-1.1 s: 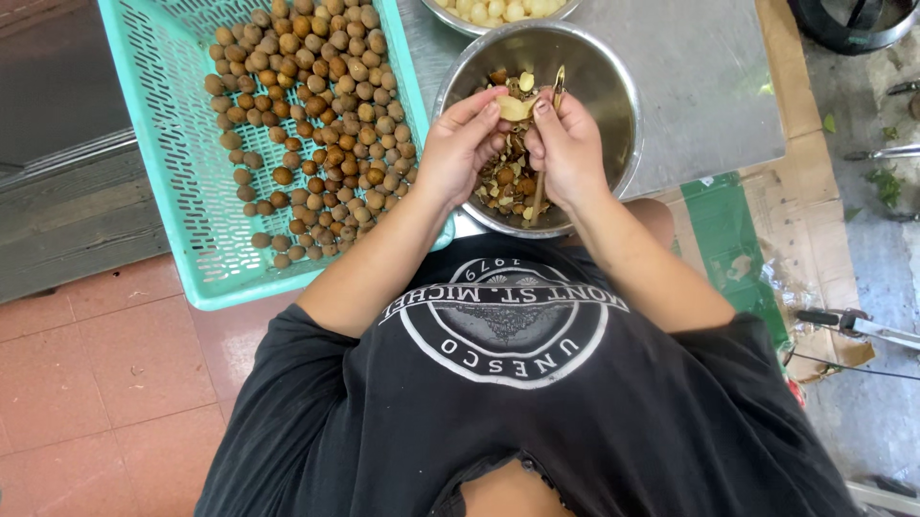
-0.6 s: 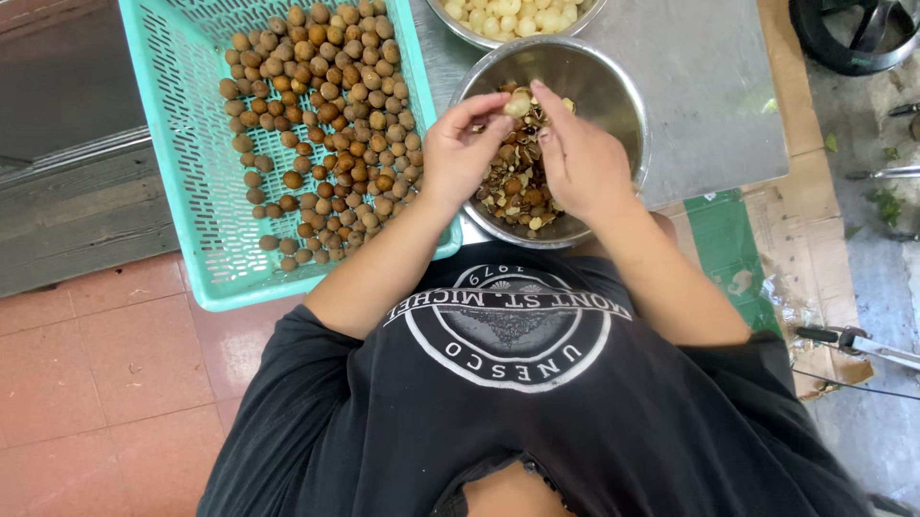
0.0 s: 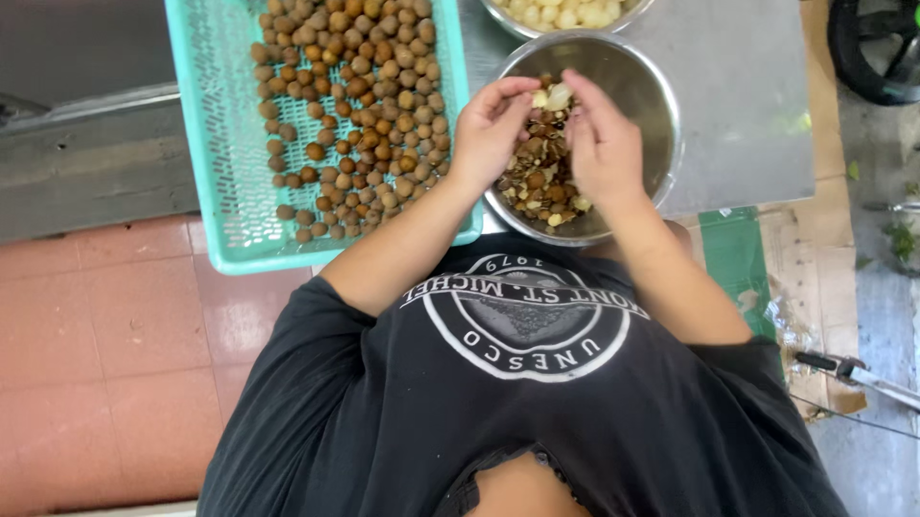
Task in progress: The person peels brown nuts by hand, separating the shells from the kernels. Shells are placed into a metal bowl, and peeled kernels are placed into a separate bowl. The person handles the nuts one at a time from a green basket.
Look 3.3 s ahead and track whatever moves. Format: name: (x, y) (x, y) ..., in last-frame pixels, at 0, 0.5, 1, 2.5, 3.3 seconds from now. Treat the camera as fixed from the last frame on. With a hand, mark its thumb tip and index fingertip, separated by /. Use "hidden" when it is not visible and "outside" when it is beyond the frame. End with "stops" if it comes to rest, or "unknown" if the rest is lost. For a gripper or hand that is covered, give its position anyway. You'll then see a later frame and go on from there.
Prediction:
thin wooden-handled peeling tool: (586, 141) (641, 70) (610, 156) (584, 131) (578, 156)
round brown longan fruit: hidden hidden hidden (509, 97) (512, 117)
left hand: (528, 100)/(534, 86) (413, 76)/(422, 62) (368, 49)/(368, 39) (500, 95)/(522, 79) (514, 120)/(517, 139)
right hand: (581, 112)/(573, 73) (626, 36)/outside (589, 143)/(577, 121) (540, 123)/(516, 77) (538, 121)/(529, 101)

